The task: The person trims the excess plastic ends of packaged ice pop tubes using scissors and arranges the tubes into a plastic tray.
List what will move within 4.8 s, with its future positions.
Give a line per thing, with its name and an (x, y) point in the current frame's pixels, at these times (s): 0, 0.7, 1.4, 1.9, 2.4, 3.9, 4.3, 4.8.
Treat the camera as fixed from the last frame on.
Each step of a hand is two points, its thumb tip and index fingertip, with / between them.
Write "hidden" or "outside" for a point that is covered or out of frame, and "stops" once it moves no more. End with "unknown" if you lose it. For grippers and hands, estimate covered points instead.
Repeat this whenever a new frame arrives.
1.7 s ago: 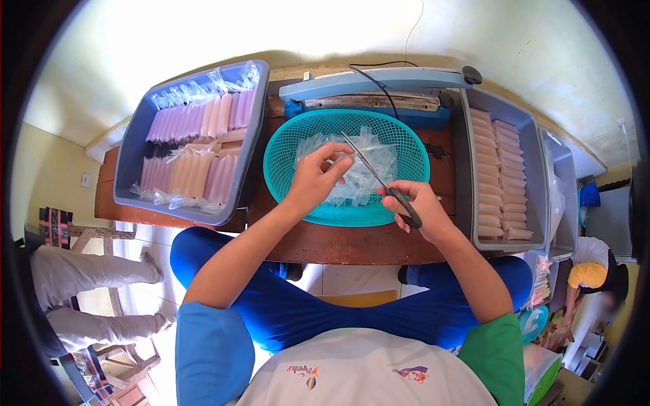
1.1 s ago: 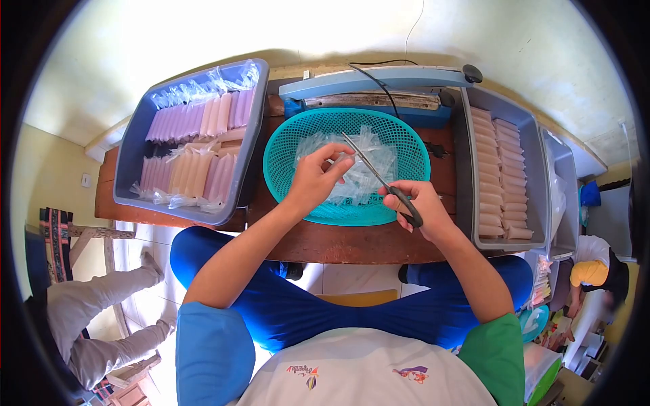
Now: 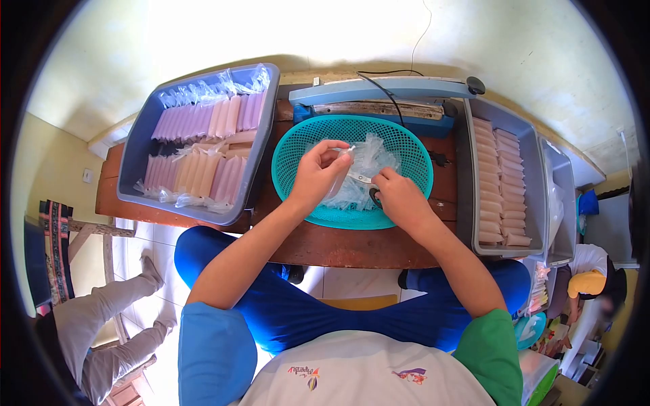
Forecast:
pinkish-brown ice pop tube: (336, 175) (395, 176) (497, 205) (523, 213) (523, 227) stops
left hand: (347, 156)/(348, 147) (372, 166)/(374, 153) (494, 181)/(489, 175) (514, 221)/(513, 210) (519, 231)/(521, 222) (515, 233)/(518, 227) (520, 232)/(519, 227) (521, 228)/(519, 224)
right hand: (380, 193)/(379, 186) (409, 187)/(405, 172) (501, 193)/(499, 174) (533, 214)/(533, 207) (530, 227)/(529, 224) (524, 213)/(527, 226) stops

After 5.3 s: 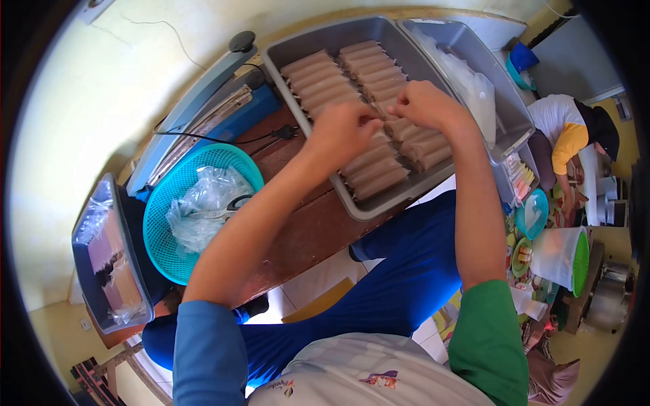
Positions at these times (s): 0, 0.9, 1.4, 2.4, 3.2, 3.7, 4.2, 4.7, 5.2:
pinkish-brown ice pop tube: hidden hidden hidden hidden (98, 251) (148, 254) (181, 266) (178, 276) (185, 279)
left hand: (378, 125)/(373, 121) (147, 280)/(148, 274) (112, 254)/(112, 249) (140, 254)/(142, 248) (86, 256)/(84, 244) (121, 251)/(131, 229) (157, 245)/(169, 239) (171, 252)/(181, 245) (181, 252)/(194, 256)
right hand: (393, 111)/(408, 115) (193, 246)/(198, 236) (120, 246)/(117, 247) (137, 252)/(138, 250) (108, 252)/(99, 243) (162, 262)/(153, 244) (192, 264)/(189, 249) (173, 254)/(170, 249) (180, 250)/(178, 252)

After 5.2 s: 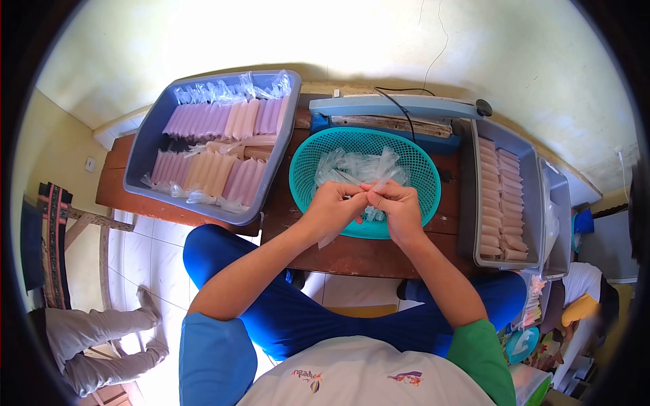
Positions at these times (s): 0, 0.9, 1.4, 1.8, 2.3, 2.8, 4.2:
black-handled scissors: hidden (362, 185) (362, 185) (362, 185) (362, 185) hidden (379, 195)
pinkish-brown ice pop tube: (343, 218) (340, 229) (343, 218) (338, 226) (334, 229) (335, 236) (333, 215)
left hand: (368, 197)/(369, 208) (368, 206)/(365, 209) (363, 186)/(356, 186) (364, 185)/(367, 196) (364, 196)/(360, 200) (364, 203)/(361, 204) (350, 174)/(359, 184)
right hand: (368, 194)/(365, 194) (368, 182)/(366, 181) (372, 170)/(368, 173) (366, 184)/(360, 182) (365, 175)/(362, 175) (366, 173)/(365, 173) (393, 205)/(391, 193)

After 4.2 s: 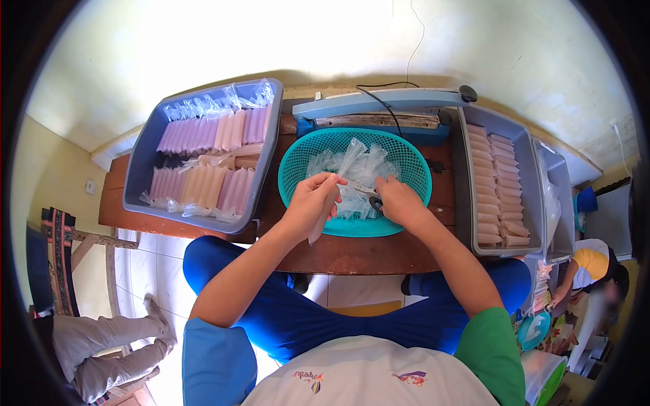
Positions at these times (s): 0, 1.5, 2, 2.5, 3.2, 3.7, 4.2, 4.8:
black-handled scissors: (370, 193) (390, 201) (389, 202) (387, 203) (388, 203) (388, 204) (396, 197) (365, 187)
pinkish-brown ice pop tube: (322, 216) (332, 171) (338, 177) (340, 178) (342, 177) (342, 177) (340, 173) (332, 167)
left hand: (335, 174)/(345, 184) (350, 174)/(347, 158) (353, 183)/(353, 167) (355, 182)/(356, 169) (354, 184)/(355, 169) (354, 184)/(355, 169) (350, 180)/(352, 164) (342, 162)/(334, 145)
right hand: (385, 201)/(381, 189) (390, 218)/(385, 209) (386, 214)/(382, 212) (384, 210)/(380, 211) (385, 210)/(380, 210) (385, 211)/(381, 211) (389, 208)/(389, 203) (376, 202)/(371, 192)

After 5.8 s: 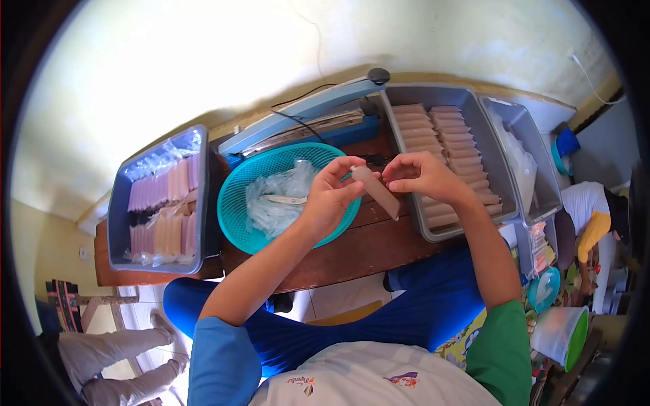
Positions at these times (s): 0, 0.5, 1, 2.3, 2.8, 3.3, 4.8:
pinkish-brown ice pop tube: (377, 192) (443, 181) (479, 173) (485, 191) stops
left hand: (365, 183)/(362, 163) (449, 158)/(442, 150) (473, 180)/(470, 169) (473, 192)/(477, 187) (474, 197)/(478, 191) (471, 194)/(479, 193) (477, 190)/(476, 184)
right hand: (391, 189)/(385, 174) (455, 163)/(449, 154) (491, 166)/(489, 163) (486, 181)/(489, 185) (484, 176)/(492, 188) stops

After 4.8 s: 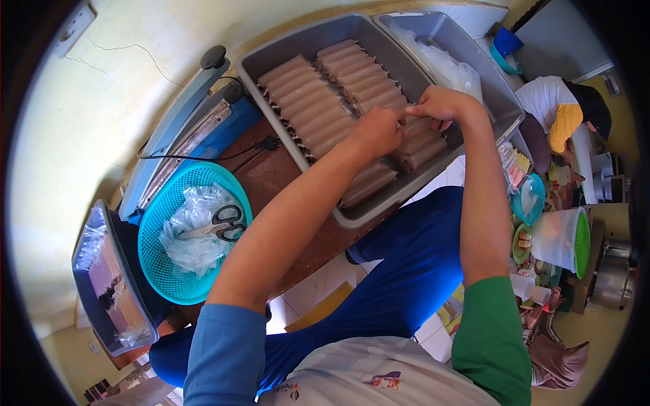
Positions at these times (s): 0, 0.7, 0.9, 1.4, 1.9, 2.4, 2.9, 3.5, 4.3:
pinkish-brown ice pop tube: hidden hidden hidden hidden hidden hidden (131, 271) (130, 271) (100, 294)
left hand: (404, 132)/(401, 124) (327, 168)/(327, 154) (265, 204)/(264, 190) (163, 303)/(161, 293) (118, 307)/(117, 300) (115, 276)/(116, 270) (132, 278)/(136, 270) (135, 275)/(138, 266) (94, 290)/(102, 281)
right hand: (406, 112)/(424, 117) (359, 138)/(385, 132) (322, 171)/(352, 159) (207, 240)/(217, 222) (136, 291)/(136, 285) (124, 267)/(126, 266) (130, 270)/(133, 262) (125, 267)/(127, 263) (115, 307)/(107, 317)

